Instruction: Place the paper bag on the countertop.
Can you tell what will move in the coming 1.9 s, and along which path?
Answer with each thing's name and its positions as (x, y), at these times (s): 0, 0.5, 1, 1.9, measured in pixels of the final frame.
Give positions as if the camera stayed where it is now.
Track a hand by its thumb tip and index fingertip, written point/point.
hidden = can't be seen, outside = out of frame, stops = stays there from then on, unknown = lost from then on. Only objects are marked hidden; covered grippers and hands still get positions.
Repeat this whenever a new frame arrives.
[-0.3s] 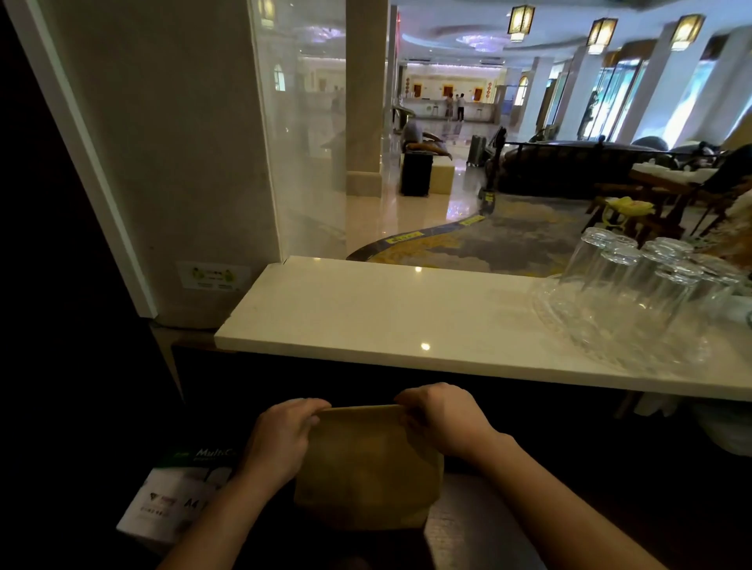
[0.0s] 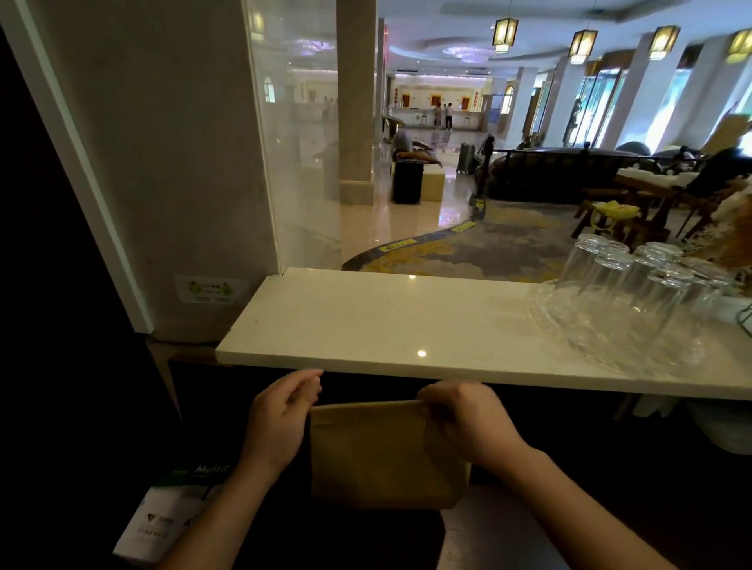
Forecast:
brown paper bag: (385, 455) (461, 334) (461, 272) (444, 276)
left hand: (313, 378)/(323, 370) (361, 325)/(352, 309) (374, 327)/(353, 310) (372, 325)/(353, 307)
right hand: (434, 413)/(414, 402) (533, 264)/(507, 257) (517, 207)/(498, 196) (483, 220)/(474, 211)

